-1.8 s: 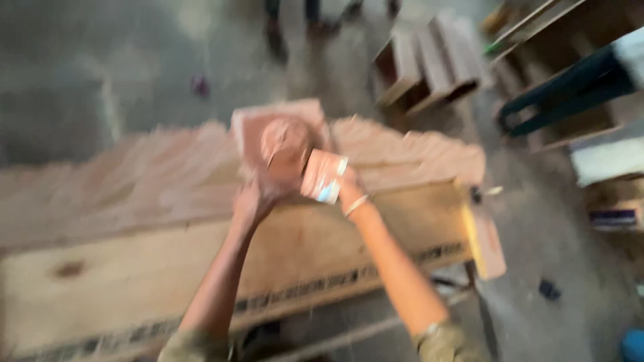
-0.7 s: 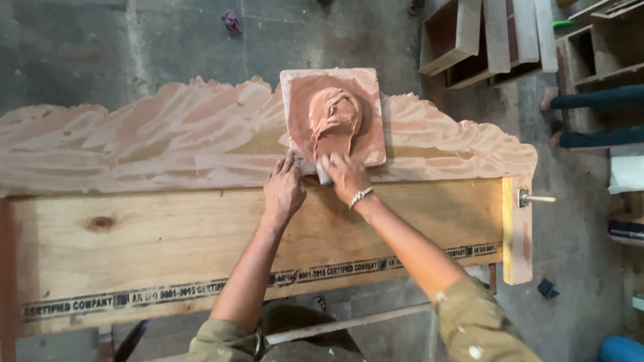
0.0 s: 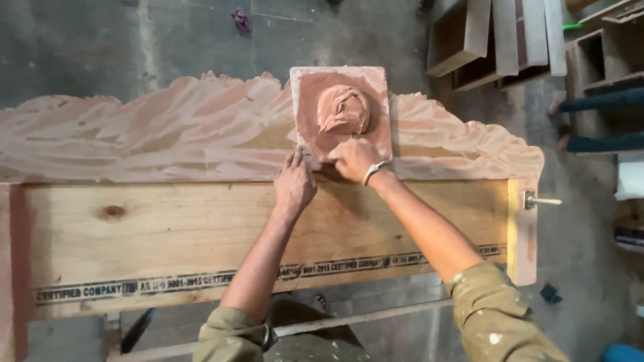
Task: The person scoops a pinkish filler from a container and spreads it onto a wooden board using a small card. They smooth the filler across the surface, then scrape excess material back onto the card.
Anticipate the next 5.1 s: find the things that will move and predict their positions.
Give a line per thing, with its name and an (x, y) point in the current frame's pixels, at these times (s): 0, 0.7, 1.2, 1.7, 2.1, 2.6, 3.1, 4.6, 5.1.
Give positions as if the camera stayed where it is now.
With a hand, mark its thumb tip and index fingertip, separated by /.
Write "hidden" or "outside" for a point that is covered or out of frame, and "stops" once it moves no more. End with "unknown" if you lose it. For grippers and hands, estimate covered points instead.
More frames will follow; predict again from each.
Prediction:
small putty scraper card: (332, 159) (328, 133) (345, 149) (319, 156) (344, 145) (388, 216) (450, 281) (422, 287) (448, 296)
left hand: (306, 175)/(302, 162) (308, 183)/(301, 161) (306, 179)/(300, 160) (303, 179)/(300, 156) (302, 182)/(297, 165) (318, 200)/(323, 179) (381, 261)/(392, 241) (378, 262)/(385, 239) (380, 261)/(386, 238)
right hand: (339, 160)/(331, 154) (333, 145)/(326, 138) (350, 161)/(342, 156) (325, 157)/(319, 153) (351, 153)/(350, 150) (391, 221)/(384, 212) (439, 294)/(441, 277) (428, 294)/(428, 287) (430, 297)/(436, 290)

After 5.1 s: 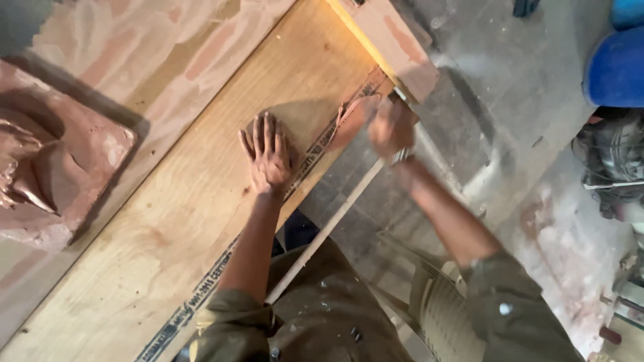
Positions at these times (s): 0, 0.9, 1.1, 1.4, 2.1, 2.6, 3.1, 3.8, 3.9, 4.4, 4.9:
small putty scraper card: (380, 107) (344, 124) (330, 158) (359, 104) (313, 170) (321, 121) (319, 125) (314, 173) (321, 175) (310, 174) (280, 220)
left hand: (290, 145)/(276, 119) (274, 151)/(268, 127) (274, 155)/(267, 134) (277, 156)/(267, 135) (260, 165)/(251, 149) (259, 162)/(248, 139) (274, 143)/(265, 120) (295, 146)/(287, 122) (277, 163)/(269, 139) (244, 195)/(231, 170) (245, 192)/(231, 169)
right hand: (366, 123)/(366, 112) (351, 142)/(336, 130) (345, 167)/(338, 154) (354, 107)/(355, 105) (328, 167)/(312, 155) (327, 115)/(330, 123) (336, 136)/(321, 124) (322, 175)/(319, 162) (325, 179)/(315, 172) (318, 180)/(313, 173) (283, 216)/(276, 211)

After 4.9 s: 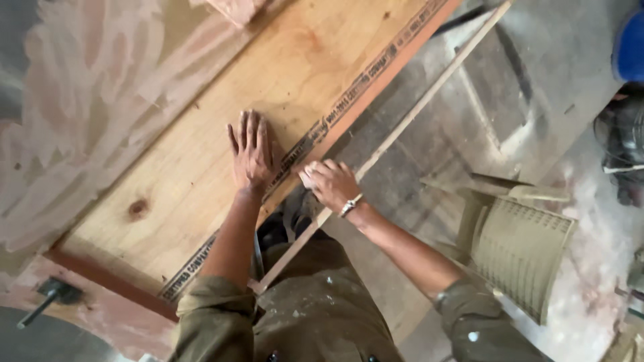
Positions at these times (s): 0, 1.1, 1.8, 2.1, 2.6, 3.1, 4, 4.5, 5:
small putty scraper card: (307, 177) (313, 165) (337, 144) (328, 146) (313, 170) (341, 147) (302, 184) (241, 231) (109, 219)
left hand: (274, 144)/(262, 118) (274, 150)/(262, 124) (260, 163)/(249, 139) (263, 165)/(252, 140) (265, 168)/(261, 143) (251, 204)/(251, 182) (243, 209)/(243, 191) (183, 238)/(170, 218) (122, 281)/(86, 276)
right hand: (310, 174)/(304, 167) (318, 160)/(319, 163) (337, 155)/(337, 147) (327, 152)/(324, 149) (319, 183)/(308, 172) (337, 154)/(333, 146) (302, 196)/(298, 190) (249, 228)/(241, 223) (132, 219)/(105, 228)

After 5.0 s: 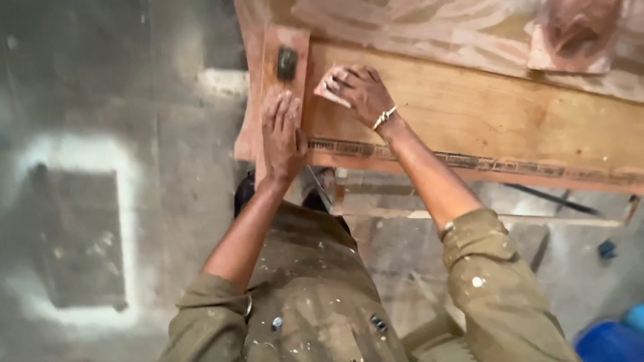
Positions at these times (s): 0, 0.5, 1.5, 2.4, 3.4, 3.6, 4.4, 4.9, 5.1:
small putty scraper card: (333, 86) (310, 16) (293, 9) (280, 104) (251, 103) (234, 20) (260, 64) outside outside
left hand: (293, 125)/(294, 97) (250, 110)/(241, 87) (250, 108)/(239, 82) (252, 112)/(239, 84) (223, 115)/(201, 93) (222, 117)/(203, 95) (224, 118)/(206, 95) (355, 54)/(353, 24) (445, 37)/(447, 4)
right hand: (339, 103)/(325, 87) (319, 35)/(308, 22) (304, 22)/(293, 2) (293, 104)/(269, 92) (263, 101)/(256, 93) (249, 30)/(230, 27) (276, 65)/(274, 59) outside outside

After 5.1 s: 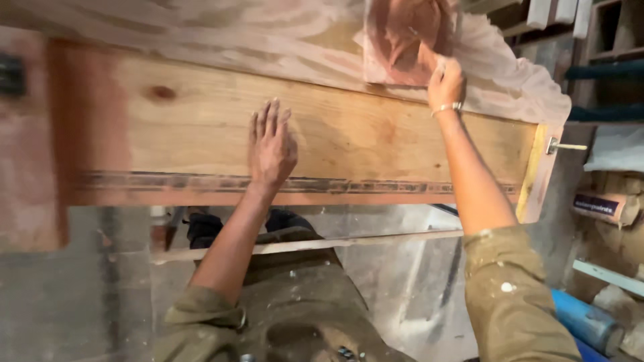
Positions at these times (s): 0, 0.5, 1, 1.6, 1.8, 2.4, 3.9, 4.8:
small putty scraper card: (430, 59) (453, 63) (436, 42) (412, 72) (410, 70) (355, 59) outside (250, 130)
left hand: (287, 137)/(285, 111) (327, 127)/(314, 96) (331, 127)/(316, 97) (327, 124)/(312, 91) (326, 120)/(310, 88) (271, 129)/(245, 103) (112, 150)/(94, 134) (161, 168)/(138, 142)
right hand: (440, 66)/(438, 61) (451, 74)/(449, 66) (428, 61)/(423, 46) (419, 69)/(411, 59) (421, 76)/(413, 60) (357, 60)/(343, 51) outside (254, 138)/(241, 117)

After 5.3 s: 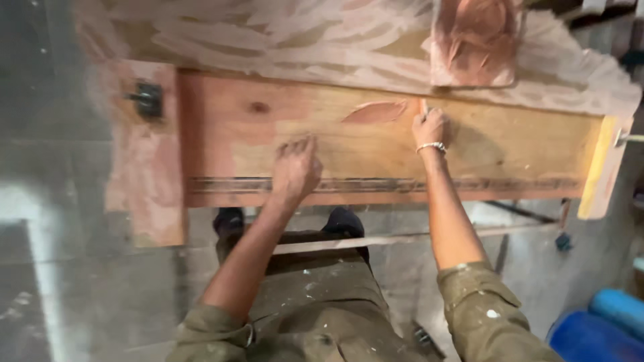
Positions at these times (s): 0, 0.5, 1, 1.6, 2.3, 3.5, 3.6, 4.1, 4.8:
small putty scraper card: (423, 108) (366, 121) (355, 123) (293, 125) (354, 134) (314, 133) (354, 123) (329, 113) (469, 135)
left hand: (312, 159)/(310, 137) (302, 155)/(304, 136) (300, 147)/(303, 128) (285, 131)/(289, 116) (321, 140)/(333, 125) (307, 135)/(314, 125) (307, 137)/(314, 126) (293, 123)/(294, 96) (377, 154)/(387, 131)
right hand: (418, 112)/(426, 120) (358, 120)/(362, 120) (356, 126)/(355, 123) (299, 127)/(298, 120) (370, 138)/(365, 124) (330, 138)/(328, 127) (357, 122)/(357, 125) (327, 112)/(328, 114) (474, 147)/(478, 129)

